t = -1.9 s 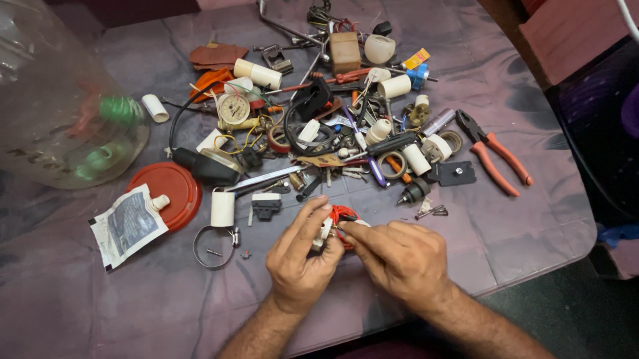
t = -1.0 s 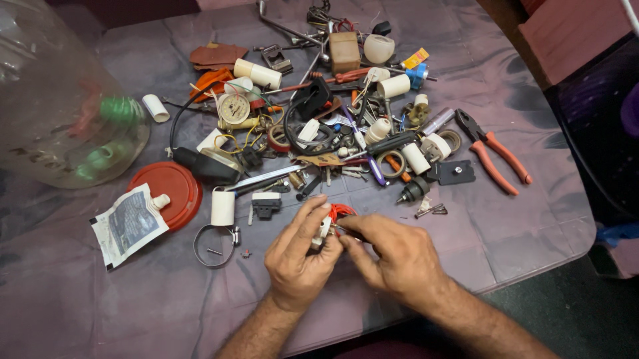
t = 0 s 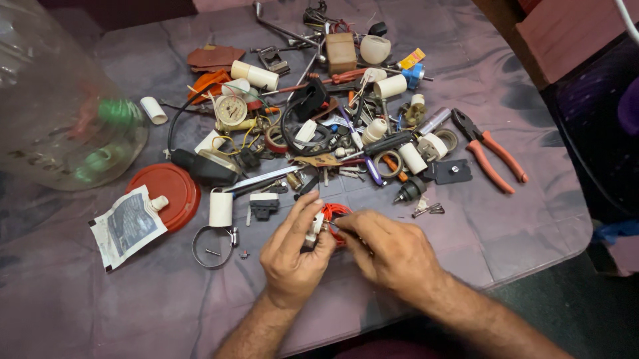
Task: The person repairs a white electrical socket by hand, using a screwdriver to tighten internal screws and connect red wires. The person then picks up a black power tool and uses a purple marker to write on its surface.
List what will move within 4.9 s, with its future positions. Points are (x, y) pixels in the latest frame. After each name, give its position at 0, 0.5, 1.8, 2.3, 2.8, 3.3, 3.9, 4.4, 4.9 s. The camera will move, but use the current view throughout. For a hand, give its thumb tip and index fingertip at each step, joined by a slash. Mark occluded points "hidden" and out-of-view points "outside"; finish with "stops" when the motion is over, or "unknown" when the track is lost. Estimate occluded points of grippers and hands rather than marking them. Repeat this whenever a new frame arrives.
white bulb socket: (316, 224) (319, 226) (329, 231) (309, 219) (312, 219) (314, 224) (319, 226) (320, 225) (329, 227)
small black screwdriver with yellow end: (345, 231) (345, 232) (346, 230) (363, 234) (364, 237) (358, 235) (351, 229) (357, 229) (347, 228)
left hand: (323, 228)/(316, 201) (324, 228)/(319, 202) (331, 234)/(330, 208) (319, 222)/(308, 193) (320, 223)/(310, 195) (321, 228)/(316, 200) (325, 228)/(320, 202) (327, 229)/(321, 202) (329, 231)/(328, 207)
right hand: (343, 239)/(343, 225) (347, 233)/(341, 223) (349, 231)/(341, 236) (349, 235)/(347, 220) (344, 236)/(344, 218) (347, 232)/(342, 217) (347, 225)/(337, 226) stops

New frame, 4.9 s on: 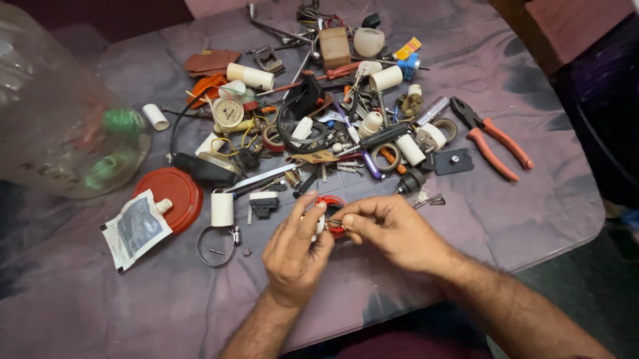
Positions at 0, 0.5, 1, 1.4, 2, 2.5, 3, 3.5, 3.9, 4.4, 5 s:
white bulb socket: (321, 223) (301, 211) (304, 204) (304, 206) (307, 205) (306, 203) (310, 200) (312, 204) (313, 204) (315, 205) (319, 204)
coiled red wire: (332, 213) (327, 212) (323, 219) (332, 231) (339, 236) (338, 233) (340, 232) (338, 231) (340, 229) (341, 230) (347, 226)
small black screwdriver with yellow end: (341, 223) (366, 209) (342, 206) (334, 212) (334, 205) (344, 201) (342, 203) (338, 208) (349, 207) (341, 210) (367, 199)
small white plug: (303, 230) (298, 225) (307, 228) (314, 230) (314, 230) (315, 225) (313, 216) (315, 218) (317, 217) (318, 219) (323, 219)
left hand: (322, 228)/(318, 204) (310, 213)/(298, 187) (308, 216)/(300, 183) (308, 218)/(308, 182) (308, 218)/(309, 185) (309, 215)/(305, 183) (321, 221)/(305, 181) (325, 222)/(309, 185) (326, 224)/(308, 185) (329, 225)/(312, 189) (330, 226)/(315, 188)
right hand: (344, 220)/(331, 223) (344, 213)/(338, 203) (326, 208)/(324, 193) (326, 213)/(316, 196) (327, 209)/(323, 196) (328, 205)/(327, 193) (328, 211)/(327, 190) (334, 213)/(326, 195) (338, 210)/(336, 180) (336, 216)/(330, 200) (351, 199)/(349, 195)

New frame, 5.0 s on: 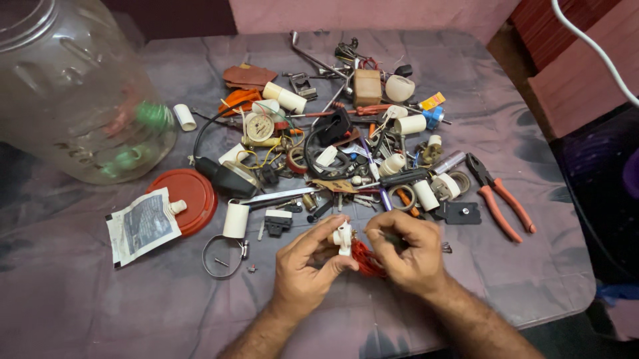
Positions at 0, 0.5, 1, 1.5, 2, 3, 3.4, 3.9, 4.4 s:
white bulb socket: (342, 235) (337, 235) (341, 240) (336, 234) (337, 227) (324, 220) (313, 218) (303, 214) (298, 215)
white socket cap: hidden hidden hidden hidden hidden (371, 264) (362, 256) (357, 238) (373, 220)
coiled red wire: (367, 261) (360, 252) (353, 242) (350, 232) (363, 264) (353, 255) (345, 255) (339, 242) (354, 241)
small black screwdriver with yellow end: (389, 237) (369, 238) (371, 241) (370, 238) (373, 236) (378, 208) hidden hidden hidden
small white plug: (344, 250) (341, 249) (344, 254) (340, 247) (341, 249) (328, 242) (318, 242) (312, 236) (312, 238)
left hand: (350, 258)/(341, 219) (355, 259)/(337, 218) (357, 264)/(341, 225) (348, 253)/(334, 217) (335, 238)/(339, 212) (314, 222)/(320, 205) (307, 219)/(311, 203) (291, 213)/(303, 198) (295, 215)/(298, 200)
right hand: (374, 235)/(372, 231) (354, 241)/(357, 231) (358, 245)/(359, 237) (357, 244)/(356, 230) (354, 236)/(352, 223) (380, 215)/(372, 203) (372, 230)/(353, 214) (362, 254)/(356, 226) (374, 231)/(368, 214)

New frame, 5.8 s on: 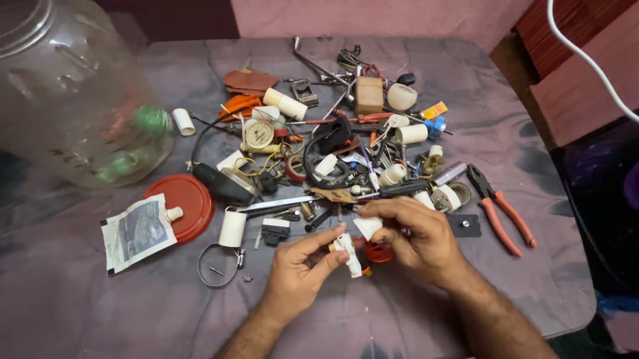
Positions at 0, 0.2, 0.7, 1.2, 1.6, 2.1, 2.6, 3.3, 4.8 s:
white socket cap: (368, 227) (369, 228) (359, 237) (358, 241) (356, 242) (355, 242) (359, 239) (359, 242) (354, 240)
coiled red wire: (377, 251) (376, 253) (370, 250) (371, 250) (374, 249) (365, 262) (373, 251) (377, 250) (366, 256)
small white plug: (353, 267) (352, 267) (345, 263) (344, 266) (344, 267) (342, 267) (341, 264) (344, 267) (337, 264)
left hand: (343, 256)/(343, 230) (341, 254)/(343, 225) (334, 247)/(332, 225) (340, 253)/(337, 229) (340, 254)/(335, 230) (335, 250)/(336, 229) (336, 249)/(335, 226) (342, 253)/(338, 229) (337, 249)/(333, 225)
right hand: (373, 233)/(368, 210) (373, 236)/(368, 213) (363, 249)/(361, 225) (360, 256)/(359, 229) (357, 255)/(358, 230) (359, 255)/(358, 238) (354, 258)/(358, 227) stops

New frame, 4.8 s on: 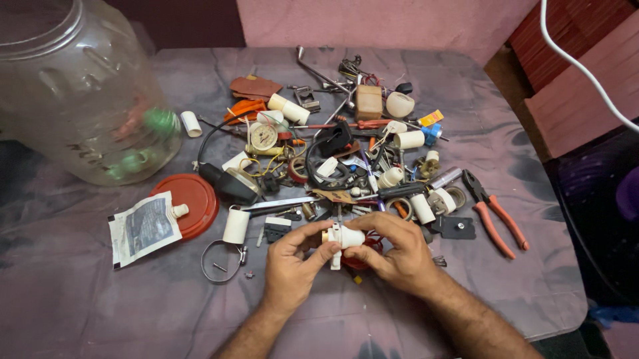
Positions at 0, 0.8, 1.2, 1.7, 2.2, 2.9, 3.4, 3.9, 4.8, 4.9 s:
coiled red wire: (363, 253) (372, 246) (369, 244) (360, 249) (362, 249) (355, 254) (355, 255) (355, 255) (350, 213) (351, 214)
right hand: (348, 254)/(352, 226) (352, 255)/(357, 228) (351, 251)/(352, 232) (349, 252)/(353, 226) (351, 258)/(352, 229) (358, 243)/(354, 227) (358, 245)/(354, 237) (357, 242)/(357, 229) (345, 260)/(348, 234) (346, 260)/(349, 235)

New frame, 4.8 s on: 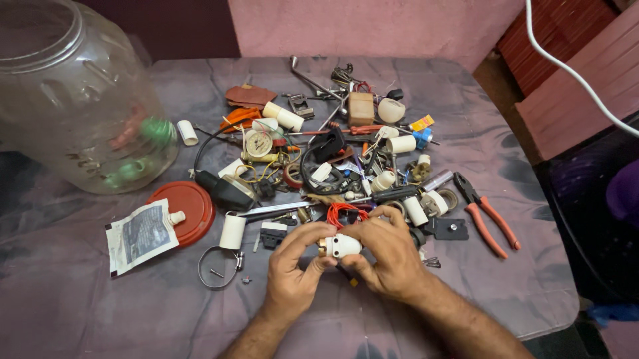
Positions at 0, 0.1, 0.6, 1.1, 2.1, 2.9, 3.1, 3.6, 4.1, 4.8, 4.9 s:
white bulb socket: (334, 246) (336, 248) (337, 249) (337, 250) (356, 234) (353, 245) (353, 244) (350, 249) (355, 252) (386, 211) (384, 212)
white socket cap: (350, 246) (351, 248) (354, 248) (354, 249) hidden hidden hidden hidden hidden (385, 225) (383, 228)
coiled red wire: (345, 214) (347, 215) (350, 214) (346, 218) (319, 250) (316, 260) (315, 254) hidden hidden (326, 260) (325, 258)
small white plug: hidden hidden hidden hidden (336, 245) (331, 254) (331, 253) (325, 257) (329, 261) (293, 249) (292, 248)
left hand: (338, 257)/(330, 230) (340, 257)/(331, 233) (340, 254)/(335, 235) (339, 254)/(335, 235) (352, 266)/(328, 225) (354, 268)/(334, 235) (355, 267)/(333, 234) (351, 274)/(331, 236) (349, 280)/(333, 241) (297, 270)/(298, 231) (293, 268)/(295, 230)
right hand: (341, 260)/(344, 235) (342, 261)/(345, 236) (346, 261)/(348, 238) (346, 259)/(346, 241) (356, 248)/(349, 222) (354, 259)/(347, 233) (355, 257)/(347, 232) (347, 265)/(343, 238) (353, 267)/(351, 244) (406, 209)/(371, 197) (406, 209)/(370, 198)

